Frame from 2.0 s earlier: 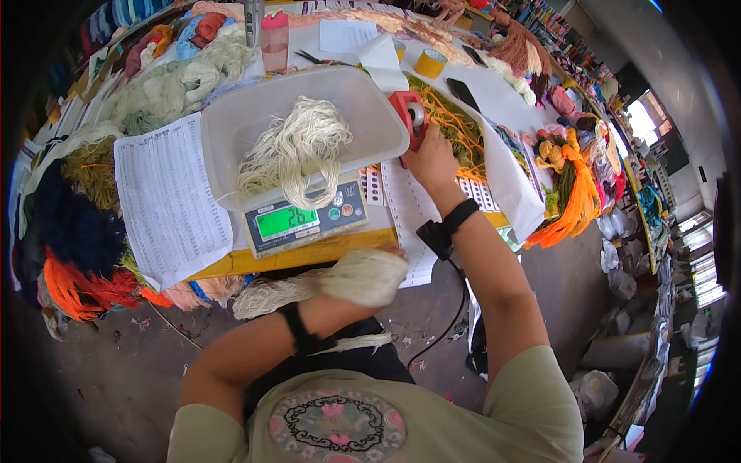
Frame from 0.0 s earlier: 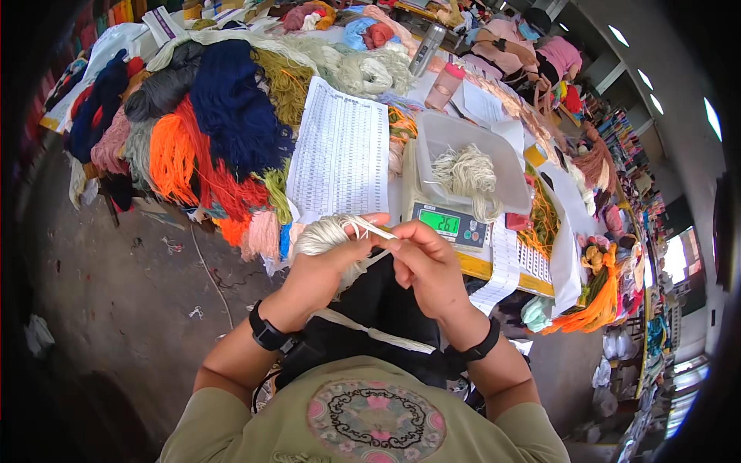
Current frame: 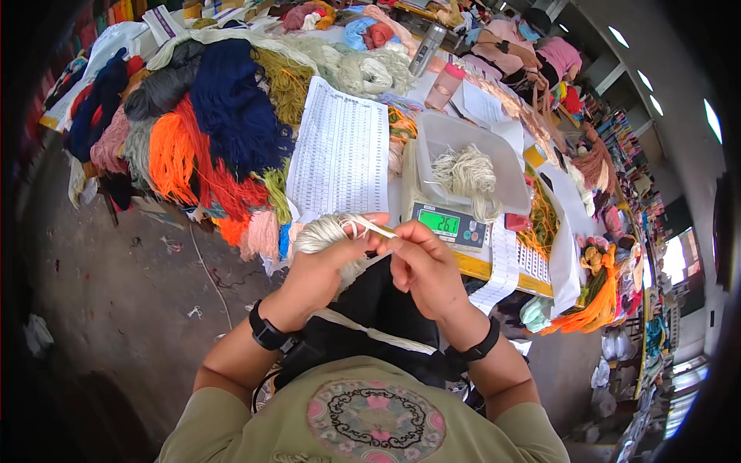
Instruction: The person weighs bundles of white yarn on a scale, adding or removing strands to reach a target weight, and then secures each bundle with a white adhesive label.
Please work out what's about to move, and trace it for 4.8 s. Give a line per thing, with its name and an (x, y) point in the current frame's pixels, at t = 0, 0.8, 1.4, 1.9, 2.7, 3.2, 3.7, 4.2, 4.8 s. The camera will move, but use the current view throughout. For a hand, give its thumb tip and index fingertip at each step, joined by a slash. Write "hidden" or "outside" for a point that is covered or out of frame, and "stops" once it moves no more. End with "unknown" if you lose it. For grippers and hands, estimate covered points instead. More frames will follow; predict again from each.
large white yarn hank: (326, 237) (241, 342) (222, 269) (273, 252) (407, 278) (358, 259) (323, 254) (231, 273) (402, 302)
white yarn bundle: (465, 176) (465, 176) (465, 176) (491, 184) (465, 280) (442, 298) (477, 324) (499, 347) (453, 319)
left hand: (366, 240)/(378, 218) (237, 336)/(237, 344) (218, 266)/(221, 278) (304, 245)/(325, 238) (433, 258)/(463, 254) (379, 261)/(388, 277) (300, 243)/(330, 237) (221, 230)/(240, 212) (443, 329)/(457, 299)
right hand: (393, 243)/(391, 245) (600, 76)/(593, 85) (486, 230)/(501, 213) (586, 233)/(589, 223) (442, 283)/(436, 284) (438, 312)/(429, 316) (485, 312)/(487, 311) (529, 338)/(531, 336) (456, 324)/(451, 327)

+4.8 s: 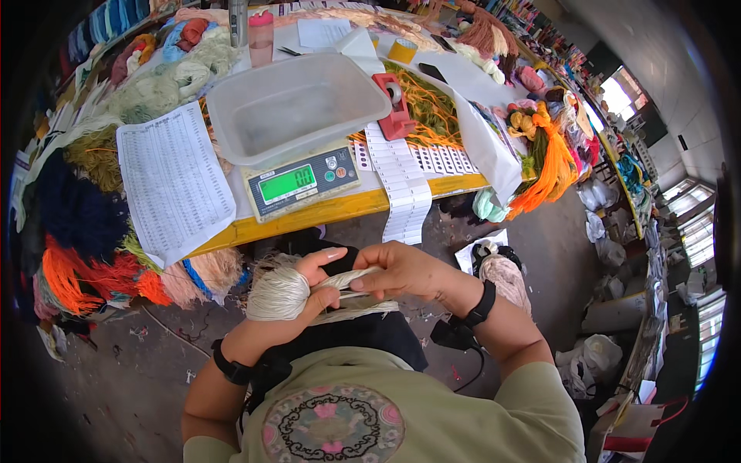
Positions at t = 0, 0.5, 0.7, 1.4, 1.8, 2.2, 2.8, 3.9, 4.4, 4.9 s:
large white yarn hank: (278, 294) (255, 277) (259, 282) (261, 278) (254, 285) (239, 301) (238, 300) (151, 309) (180, 273) (172, 308)
white yarn bundle: (347, 281) (345, 260) (335, 264) (303, 249) (292, 262) (298, 261) (302, 272) (289, 327) stops
small white adhesive label: hidden hidden hidden (393, 173) (302, 250) (292, 262) (294, 272) hidden hidden hidden
left hand: (340, 299)/(343, 256) (318, 269)/(322, 243) (314, 273)/(321, 250) (312, 260)/(309, 222) (306, 270)/(294, 220) (294, 270)/(286, 265) (288, 278)/(291, 273) (151, 385)/(194, 237) (219, 291)/(207, 227) (190, 313)/(207, 303)
right hand: (354, 285)/(356, 288) (381, 252)/(383, 259) (398, 198)/(397, 189) (398, 186)/(402, 183) (304, 246)/(304, 235) (299, 268)/(293, 247) (303, 278)/(300, 250) (210, 331)/(198, 308) (216, 277)/(206, 263) (272, 274)/(269, 276)

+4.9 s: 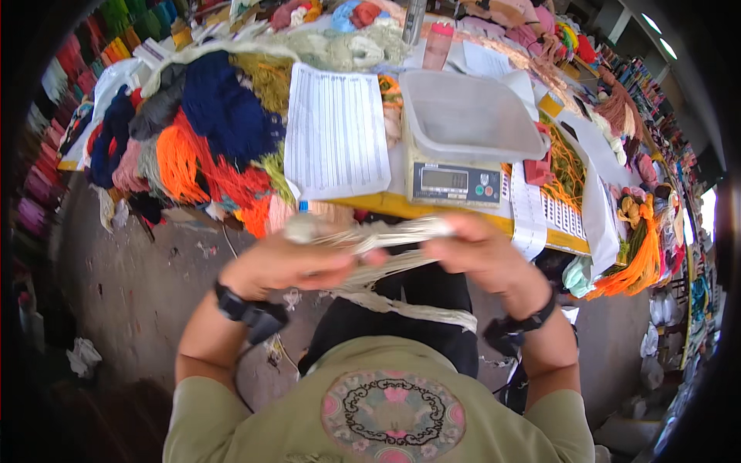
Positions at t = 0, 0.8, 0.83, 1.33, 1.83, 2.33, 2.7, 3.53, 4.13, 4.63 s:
large white yarn hank: (318, 231) (109, 264) (111, 268) (180, 250) (219, 249) (304, 235) (361, 229) (351, 225) (306, 319) (271, 309)
white yarn bundle: (417, 231) (498, 303) (499, 301) (570, 204) (536, 38) (466, 125) stops
left hand: (340, 242)/(353, 243) (86, 238)/(90, 234) (88, 240)/(91, 236) (135, 214)/(142, 207) (231, 239)/(241, 240) (323, 229)/(342, 223) (384, 236)/(400, 212) (376, 231)/(383, 205) (300, 341)/(296, 336) (278, 312)/(281, 320)
right hand: (434, 243)/(424, 245) (581, 281)/(581, 288) (586, 281)/(586, 287) unknown

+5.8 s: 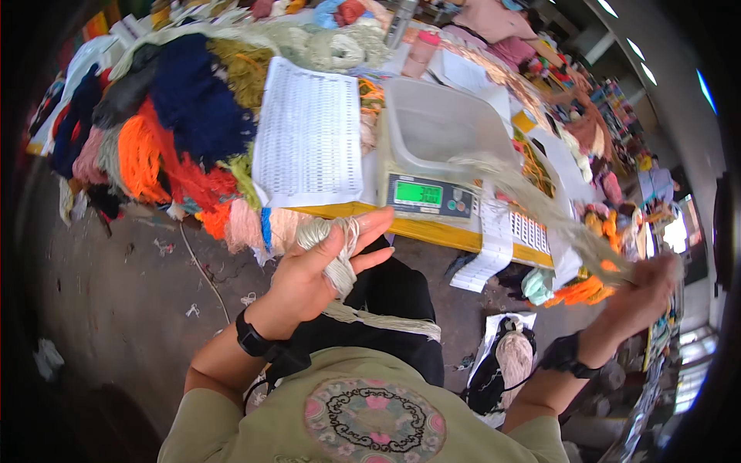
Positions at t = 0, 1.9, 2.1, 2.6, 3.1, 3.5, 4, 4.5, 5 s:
large white yarn hank: (328, 243) (367, 275) (366, 270) (364, 271) (358, 272) (367, 269) (344, 285) (356, 276) (228, 224)
white yarn bundle: (562, 222) (434, 294) (430, 291) (429, 290) (425, 292) (425, 289) (416, 286) (431, 276) (371, 280)
small white adhesive label: hidden hidden hidden hidden (486, 223) (419, 261) (408, 265) (417, 275) (296, 263)
left hand: (337, 223)/(381, 213) (411, 285)/(423, 261) (413, 278)/(422, 257) (413, 278)/(420, 258) (406, 276)/(411, 252) (416, 276)/(419, 230) (399, 269)/(403, 261) (412, 277)/(410, 288) (268, 213)/(293, 232)
right hand: (654, 259)/(654, 247) (481, 236)/(483, 226) (479, 234)/(482, 226) (483, 233)/(481, 220) (487, 232)/(490, 227) (422, 257)/(420, 251) (411, 267)/(413, 245) (417, 282)/(424, 265) (481, 294)/(475, 291)

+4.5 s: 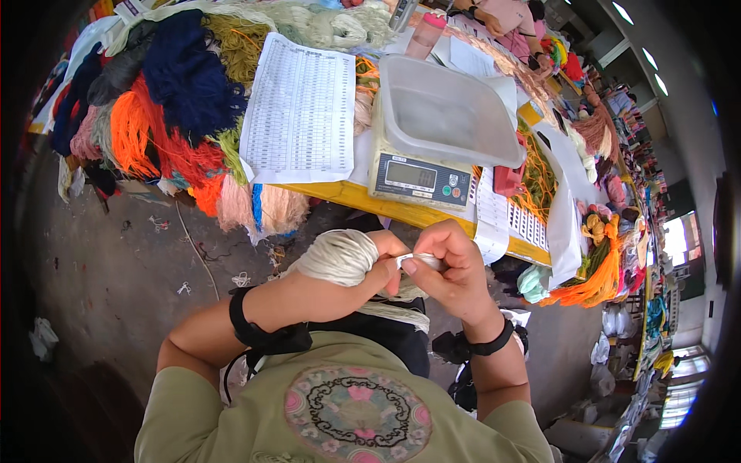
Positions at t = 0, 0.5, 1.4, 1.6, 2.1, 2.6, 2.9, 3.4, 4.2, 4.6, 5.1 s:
large white yarn hank: (338, 257) (204, 194) (256, 201) (276, 187) (305, 182) (311, 176) (154, 170) (56, 239) (223, 135) (224, 136) (214, 137)
white yarn bundle: (419, 264) (354, 263) (341, 314) stops
white yarn bundle: hidden hidden hidden hidden hidden hidden (392, 256) (432, 300) (554, 70) (439, 114) (444, 119)
small white adhesive label: (404, 262) (276, 240) hidden hidden hidden hidden hidden hidden hidden hidden hidden
left hand: (398, 263)/(396, 275) (245, 183)/(274, 206) (300, 282)/(323, 160) (305, 242)/(323, 179) (322, 216)/(332, 188) (325, 202)/(336, 182) (114, 164)/(124, 160) (28, 219)/(27, 212) (246, 129)/(252, 133) (245, 130)/(252, 135) (233, 131)/(241, 135)
right hand: (404, 269)/(412, 252) (474, 288)/(468, 285) (302, 234)/(314, 218) (325, 217)/(329, 210) (353, 205)/(349, 203) (360, 200)/(348, 201) (486, 256)/(479, 269) (531, 289)/(529, 300) unknown

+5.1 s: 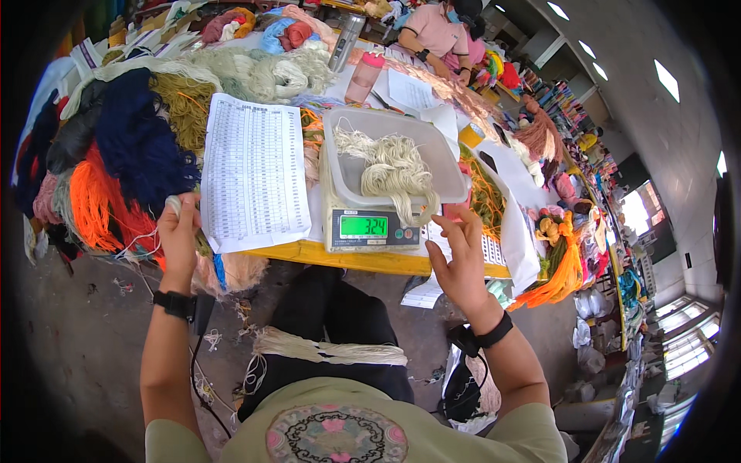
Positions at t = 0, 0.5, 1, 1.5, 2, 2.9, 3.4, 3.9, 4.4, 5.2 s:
large white yarn hank: (174, 206) (217, 283) (331, 276) (325, 274) (269, 268) (349, 314) (346, 317) (402, 279) (396, 279) (341, 283)
white yarn bundle: (391, 168) (391, 168) (385, 202) (386, 203) (411, 245) (410, 321) (403, 336) (393, 336) (405, 334) (391, 318)
small white adhesive label: hidden hidden hidden hidden hidden hidden hidden hidden (484, 249) (386, 280)
left hand: (192, 199)/(200, 201) (231, 279)/(252, 290) (330, 252)/(362, 239) (329, 262)/(354, 246) (253, 260)/(264, 283) (389, 331)/(402, 308) (384, 330)/(393, 316) (419, 294)/(431, 271) (419, 292)/(429, 264) (383, 300)/(394, 245)
right hand: (435, 244)/(439, 218) (416, 235)/(417, 211) (346, 276)/(341, 265) (348, 277)/(345, 266) (440, 315)/(428, 299) (427, 303)/(425, 299) (448, 263)/(450, 254) (446, 263)/(447, 259) (480, 246)/(482, 251) (390, 287)/(378, 273)

